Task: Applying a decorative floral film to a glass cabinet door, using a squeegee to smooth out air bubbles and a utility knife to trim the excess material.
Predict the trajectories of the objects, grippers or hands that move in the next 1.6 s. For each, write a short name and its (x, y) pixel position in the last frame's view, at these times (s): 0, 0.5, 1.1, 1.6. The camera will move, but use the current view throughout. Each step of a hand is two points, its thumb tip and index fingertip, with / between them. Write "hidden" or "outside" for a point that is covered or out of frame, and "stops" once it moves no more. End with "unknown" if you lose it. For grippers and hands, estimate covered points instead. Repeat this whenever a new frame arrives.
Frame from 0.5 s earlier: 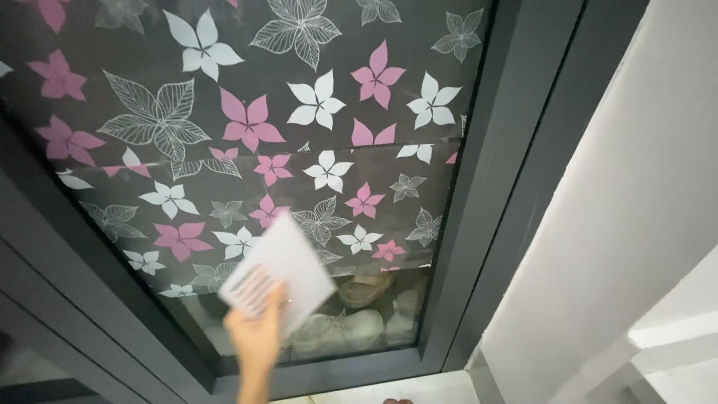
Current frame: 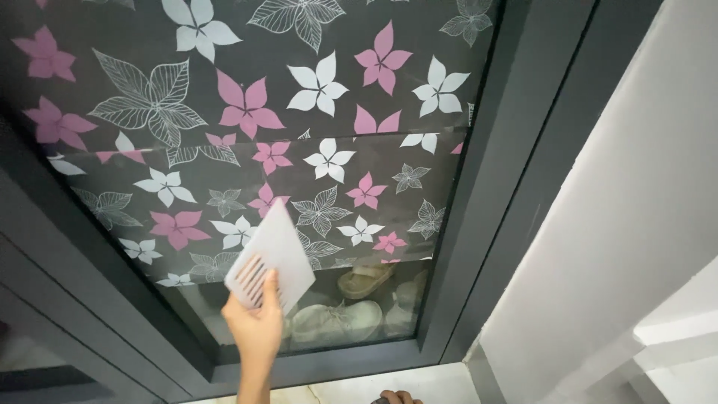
white plastic squeegee: (270, 261) (382, 248) (436, 255) (398, 308)
left hand: (270, 277)/(265, 271) (372, 276)/(374, 244) (425, 293)/(429, 254) (397, 341)/(398, 329)

